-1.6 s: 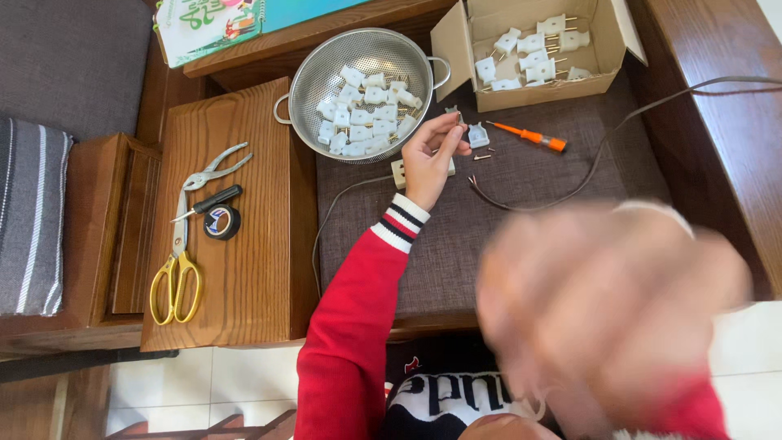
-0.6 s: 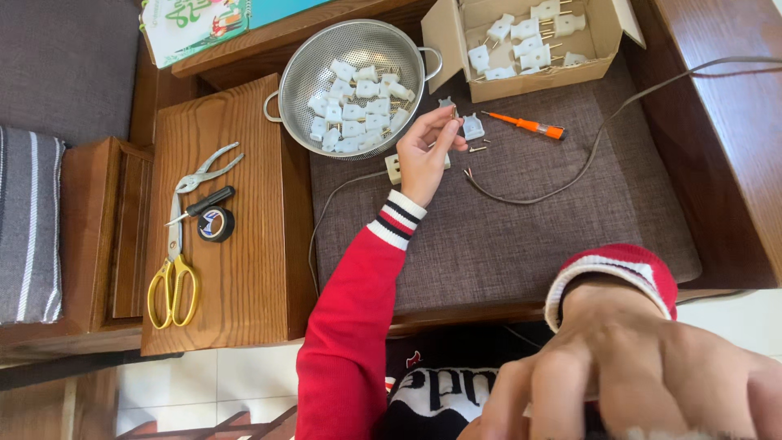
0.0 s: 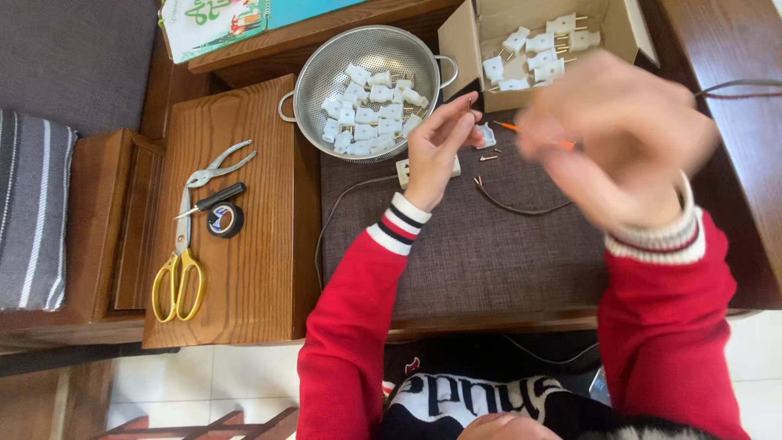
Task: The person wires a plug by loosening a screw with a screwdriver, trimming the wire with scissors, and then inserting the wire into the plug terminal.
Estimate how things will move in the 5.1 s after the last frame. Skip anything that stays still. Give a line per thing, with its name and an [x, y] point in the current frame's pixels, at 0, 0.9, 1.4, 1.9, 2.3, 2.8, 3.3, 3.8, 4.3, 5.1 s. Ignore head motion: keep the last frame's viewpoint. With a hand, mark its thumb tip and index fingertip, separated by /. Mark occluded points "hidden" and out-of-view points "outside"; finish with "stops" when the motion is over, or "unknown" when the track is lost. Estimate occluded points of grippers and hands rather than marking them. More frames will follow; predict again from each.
small brass plug pin: [470, 108] [460, 92] [463, 96] [467, 104] [466, 98] stops
left hand: [470, 119]/[472, 95] [463, 103]/[465, 75] stops
right hand: [543, 131]/[544, 138] [465, 101]/[470, 100] [470, 100]/[472, 100] [472, 95]/[469, 100] [470, 100]/[474, 101] [469, 98]/[475, 97] [473, 102]/[477, 103] [472, 100]/[470, 102] [476, 96]/[466, 91] [472, 101]/[477, 101]

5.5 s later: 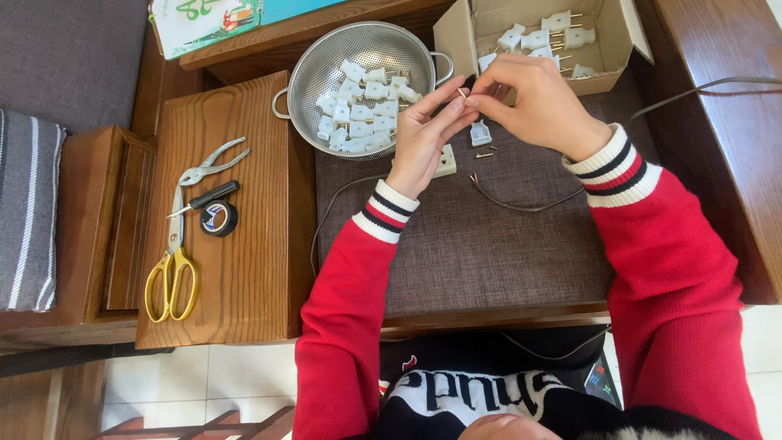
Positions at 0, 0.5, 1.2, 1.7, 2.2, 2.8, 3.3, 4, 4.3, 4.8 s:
small brass plug pin: [462, 94] [460, 93] [451, 89] [454, 93] [453, 97] [467, 111] [465, 107] [480, 114] [486, 119] [476, 112]
grey-brown electrical cord: [634, 116] [634, 116] [634, 116] [608, 142] [612, 137] [607, 130] [607, 129] [607, 130] [593, 133] [598, 131]
left hand: [461, 104]/[461, 78] [459, 101]/[459, 78] [453, 98]/[454, 75] [454, 100]/[454, 79] [462, 106]/[458, 83] [478, 116]/[482, 106] [476, 115]/[480, 99] [475, 116]/[484, 116] [483, 123]/[489, 119] [471, 116]/[477, 113]
right hand: [466, 97]/[477, 99] [465, 100]/[473, 99] [464, 174]/[484, 168] [471, 189]/[479, 177] [470, 148]/[468, 138] [492, 93]/[493, 87] [492, 94]/[494, 91] [489, 99]/[490, 95] [484, 107]/[487, 104] [485, 108]/[487, 104]

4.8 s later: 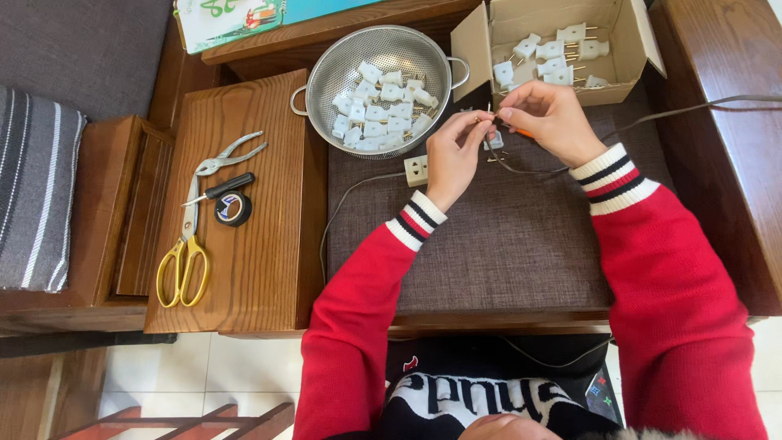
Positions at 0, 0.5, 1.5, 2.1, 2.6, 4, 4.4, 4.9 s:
small brass plug pin: [491, 117] [492, 119] [491, 117] [491, 117] [496, 121] [518, 138] stops
grey-brown electrical cord: [617, 132] [619, 132] [621, 133] [619, 133] [619, 134] [640, 124] stops
left hand: [486, 121]/[492, 118] [486, 123]/[492, 118] [486, 121]/[492, 114] [486, 121]/[493, 114] [490, 124]/[496, 117] [515, 145]/[522, 143] [511, 140]/[519, 142] [510, 140]/[518, 140]
right hand: [500, 114]/[502, 109] [505, 114]/[503, 113] [505, 114]/[502, 115] [502, 117]/[500, 114] [506, 110]/[501, 122] [523, 126]/[522, 143] [526, 115]/[520, 128] [522, 121]/[520, 129]

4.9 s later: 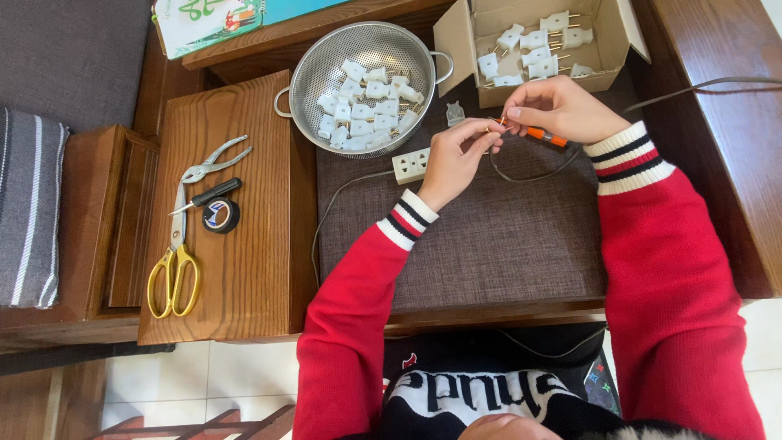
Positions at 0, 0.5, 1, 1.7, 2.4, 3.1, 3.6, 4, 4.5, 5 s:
small brass plug pin: [502, 126] [500, 121] [490, 113] [473, 115] [431, 109] hidden hidden hidden [503, 184] [503, 184]
grey-brown electrical cord: [629, 109] [628, 107] [612, 101] [606, 102] [597, 107] [603, 109] [603, 109] [602, 108] [600, 105] [594, 106]
left hand: [496, 133]/[504, 133] [493, 129]/[500, 126] [483, 121]/[489, 115] [478, 119]/[482, 109] [443, 110]/[441, 103] [499, 174]/[506, 166] [497, 184]/[512, 177] [498, 183]/[509, 182] [497, 176]/[499, 179] [465, 132]/[469, 123]
right hand: [507, 113]/[506, 122] [509, 106]/[508, 123] [502, 118]/[499, 119] [483, 109]/[489, 110] [495, 100]/[502, 107] [498, 117]/[501, 120] [495, 124]/[497, 127] [477, 135]/[479, 130] [475, 135]/[475, 136] [480, 128]/[476, 118]

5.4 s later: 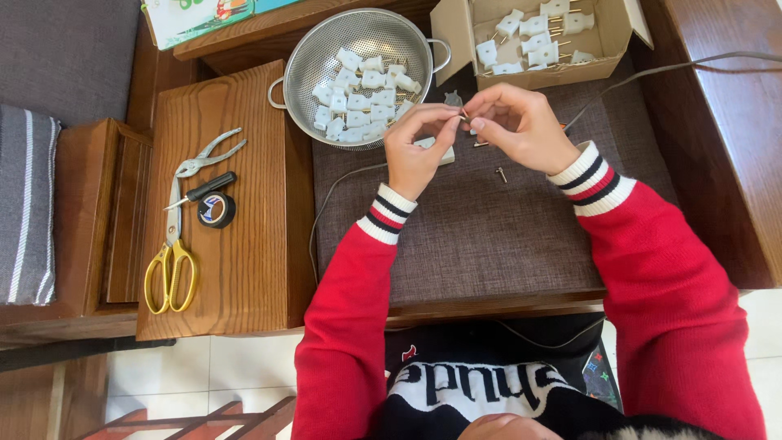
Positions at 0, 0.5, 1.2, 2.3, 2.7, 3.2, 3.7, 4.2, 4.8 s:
right hand: [472, 122]/[466, 108] [466, 125]/[467, 114] [468, 119]/[468, 114] [468, 116]/[466, 111] [466, 118]/[465, 112] [466, 116]/[463, 112] [470, 115]/[467, 107] [462, 126]/[462, 113] [452, 129]/[456, 111]

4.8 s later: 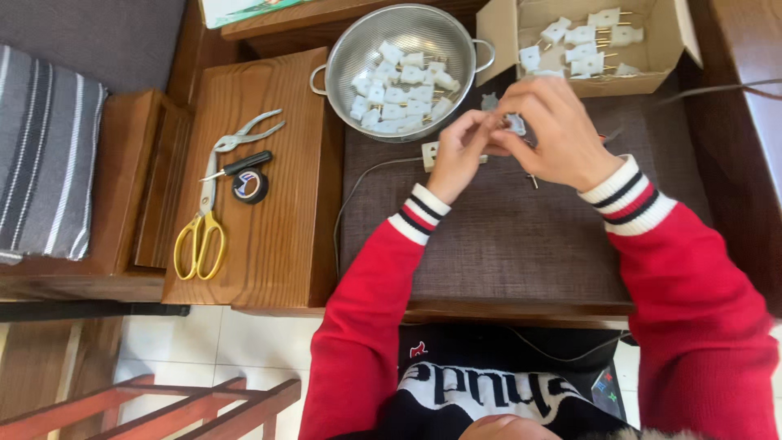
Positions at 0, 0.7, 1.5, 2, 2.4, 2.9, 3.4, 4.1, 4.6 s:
grey-brown electrical cord: [661, 103] [610, 137] [611, 135] [611, 134] [618, 132] [609, 123] [621, 113] stops
yellow-handled scissors: [204, 216] [198, 220] [232, 232] [235, 258] [230, 278] [341, 202] [529, 107] [527, 114] [527, 114]
left hand: [493, 119]/[503, 125] [511, 137]/[516, 125] [519, 143]/[524, 134] [519, 145]/[525, 135] [512, 142]/[518, 131] [488, 126]/[500, 116] [493, 129]/[511, 130] [499, 130]/[511, 145] [501, 134]/[506, 122]
right hand: [493, 129]/[499, 111] [194, 280]/[170, 252] [250, 245]/[246, 239] [259, 272]/[263, 264] [284, 270]/[260, 268] [386, 228]/[366, 228] [486, 135]/[493, 115] [503, 128]/[508, 124] [505, 132]/[505, 129]

